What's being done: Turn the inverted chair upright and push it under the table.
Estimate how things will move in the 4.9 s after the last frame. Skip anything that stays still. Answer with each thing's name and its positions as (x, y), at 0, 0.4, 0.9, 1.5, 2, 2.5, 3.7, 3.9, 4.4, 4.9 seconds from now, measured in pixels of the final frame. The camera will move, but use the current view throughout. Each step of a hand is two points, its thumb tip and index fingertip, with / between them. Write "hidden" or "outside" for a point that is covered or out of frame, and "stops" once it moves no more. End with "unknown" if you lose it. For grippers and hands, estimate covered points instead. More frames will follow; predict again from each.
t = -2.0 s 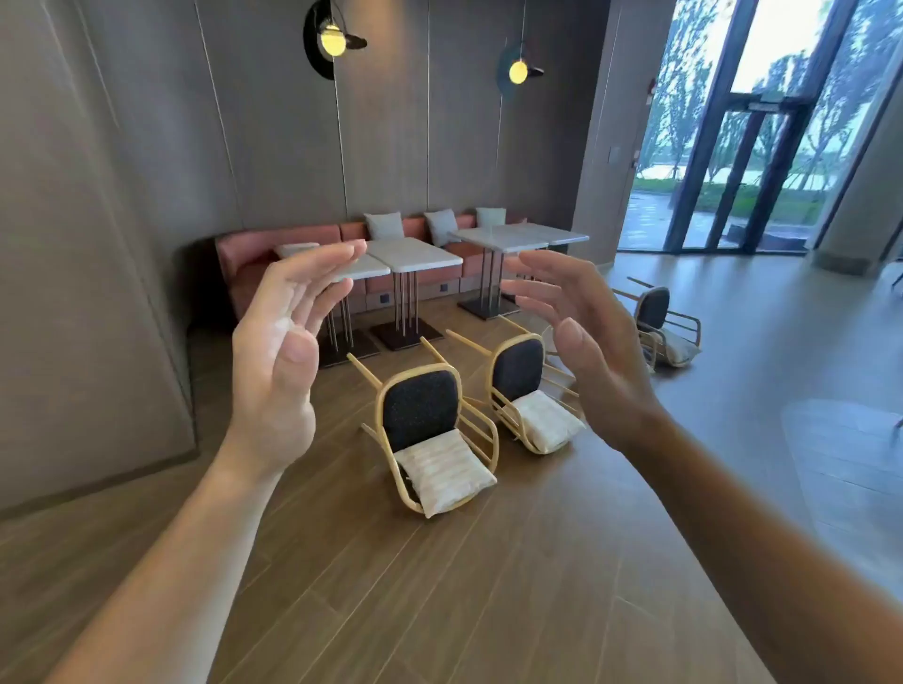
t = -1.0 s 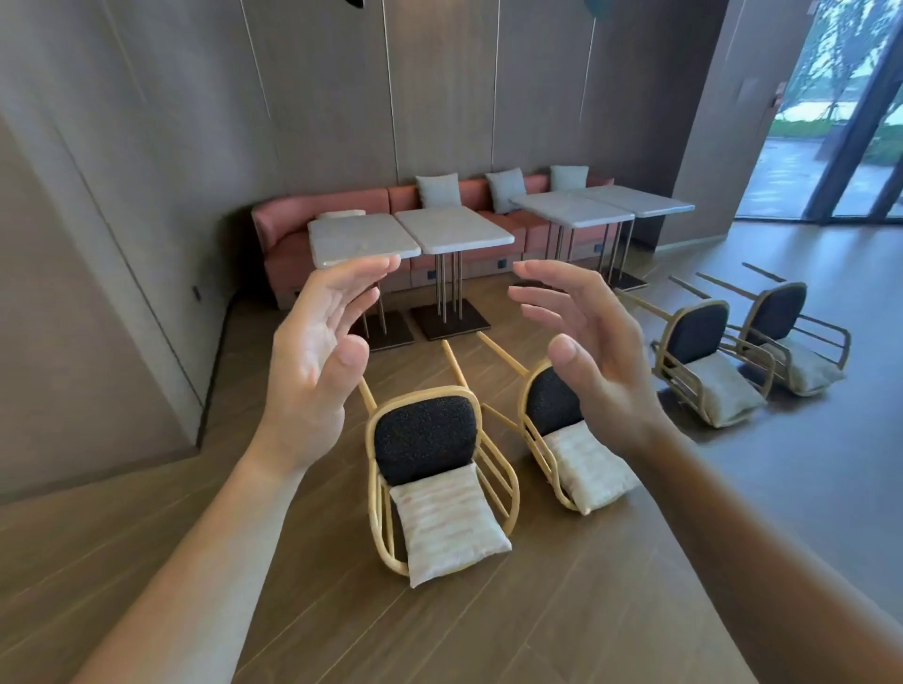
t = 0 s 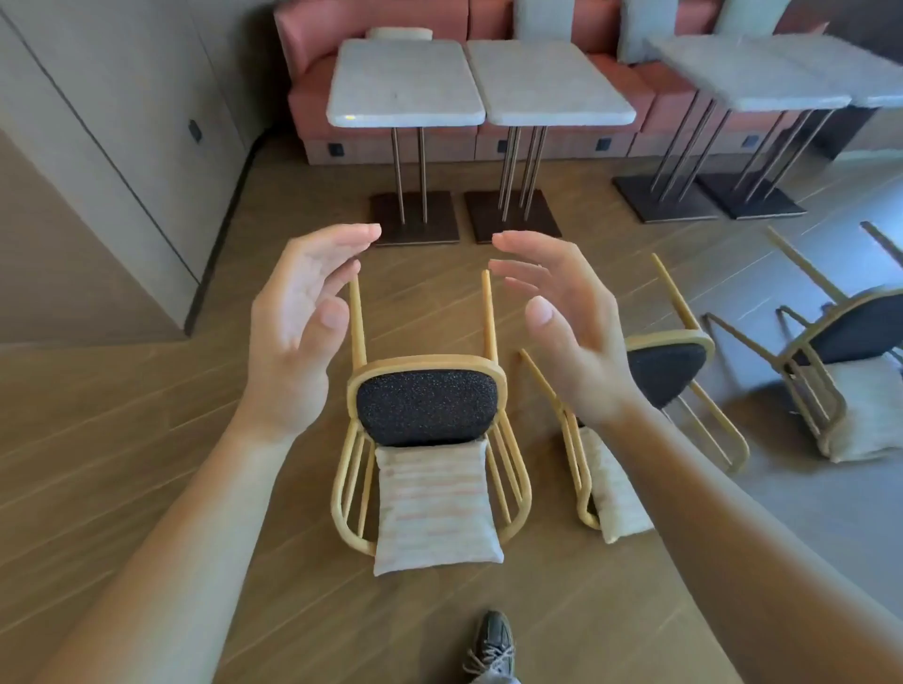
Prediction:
wooden armchair with black seat and striped cushion: (429, 437) (429, 437) (429, 437) (431, 434) (426, 337) (425, 280) (419, 252) stops
left hand: (346, 278)/(374, 222) (416, 392)/(414, 376) (423, 487)/(415, 467) (404, 500)/(389, 476) (392, 369)/(375, 351) (394, 262)/(381, 265) (390, 123)/(391, 127) (387, 63)/(393, 67) outside outside
right hand: (528, 276)/(506, 240) (476, 383)/(473, 372) (456, 483)/(465, 462) (464, 484)/(478, 456) (462, 358)/(470, 344) (455, 268)/(467, 280) (447, 123)/(449, 133) (453, 57)/(453, 66) outside outside

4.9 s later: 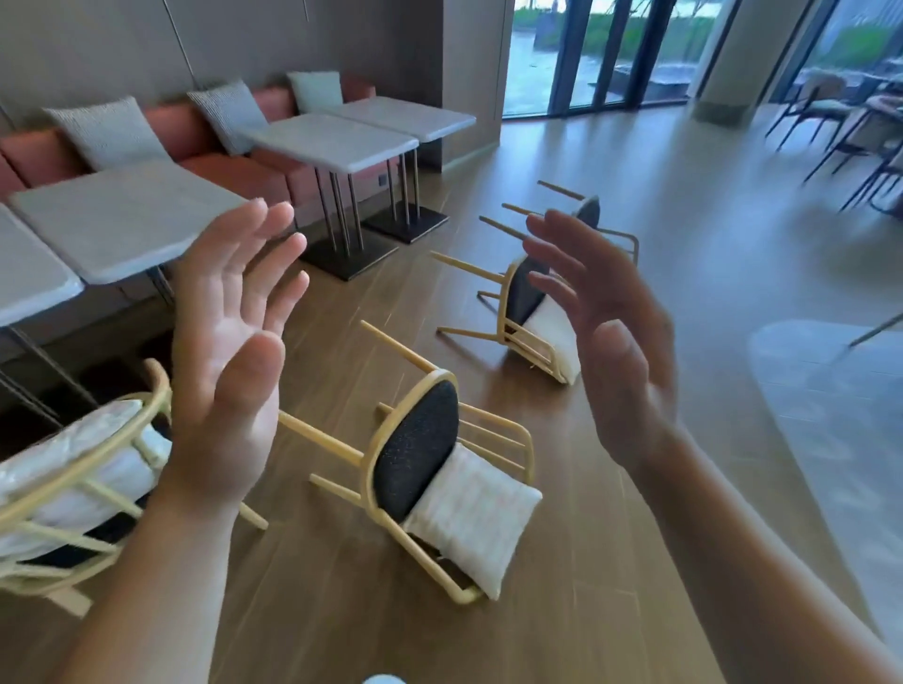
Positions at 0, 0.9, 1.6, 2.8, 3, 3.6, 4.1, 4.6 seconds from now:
wooden armchair with black seat and striped cushion: (435, 477) (435, 477) (435, 477) (419, 468) (401, 441) (327, 363) (296, 345) (290, 345)
left hand: (276, 317)/(260, 201) (541, 209)/(506, 186) (506, 308)/(476, 304) (458, 509)/(428, 509) (438, 467)/(401, 472) (319, 358)/(298, 357) (274, 323)/(264, 324) (261, 313)/(254, 316)
right hand: (593, 284)/(544, 222) (629, 187)/(581, 177) (523, 287)/(491, 295) (481, 460)/(471, 447) (464, 426)/(454, 416) (366, 322)/(373, 334) (318, 292)/(333, 314) (303, 287)/(312, 299)

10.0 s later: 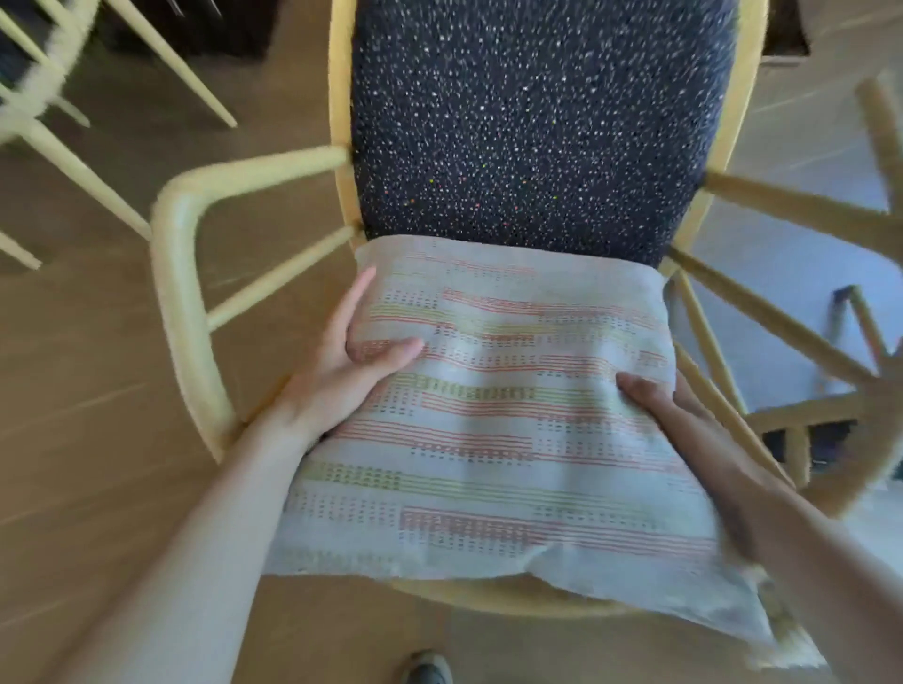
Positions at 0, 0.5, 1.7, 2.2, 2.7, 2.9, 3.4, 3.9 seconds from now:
wooden armchair with black seat and striped cushion: (522, 261) (543, 76) (526, 42) stops
left hand: (424, 347)/(383, 268) outside outside unknown
right hand: (618, 378)/(627, 349) (684, 19)/(649, 116) outside unknown

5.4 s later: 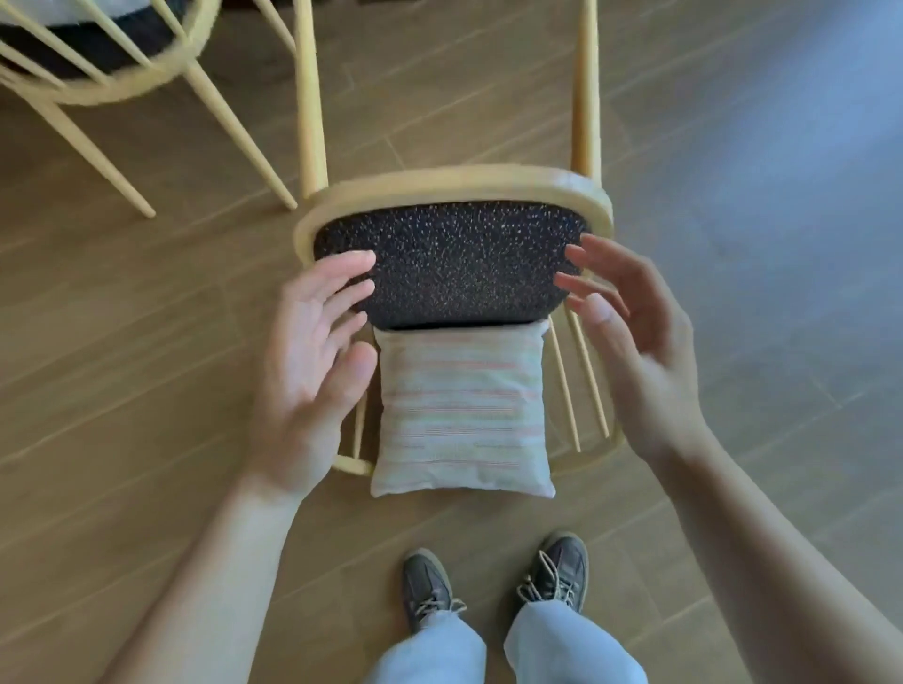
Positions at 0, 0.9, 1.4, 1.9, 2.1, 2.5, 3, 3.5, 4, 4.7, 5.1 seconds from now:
wooden armchair with black seat and striped cushion: (459, 322) (459, 330) (464, 101) outside outside outside outside outside outside outside outside
left hand: (381, 329)/(366, 243) (411, 394)/(395, 359) (387, 126)/(364, 115) outside outside outside outside outside outside outside outside
right hand: (579, 293)/(578, 242) (503, 391)/(529, 354) (539, 148)/(555, 140) outside outside outside outside outside outside outside outside

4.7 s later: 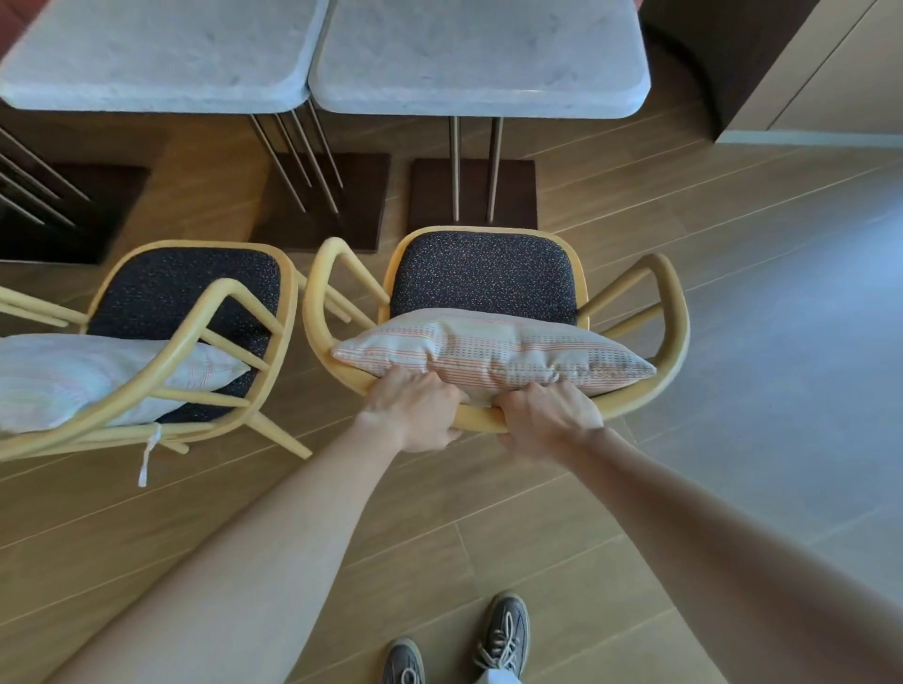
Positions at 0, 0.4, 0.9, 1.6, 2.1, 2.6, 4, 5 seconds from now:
wooden armchair with black seat and striped cushion: (155, 353) (155, 353) (155, 353) (155, 353) (155, 353) (155, 353) (181, 320) (222, 247)
wooden armchair with black seat and striped cushion: (490, 327) (494, 288) (494, 248) (509, 256) stops
left hand: (463, 418)/(459, 398) (481, 353)/(476, 338) (489, 278)/(484, 268) (501, 174)/(487, 176) unknown
right hand: (499, 421)/(499, 408) (522, 352)/(515, 347) (533, 274)/(521, 276) (511, 219)/(519, 204) outside unknown

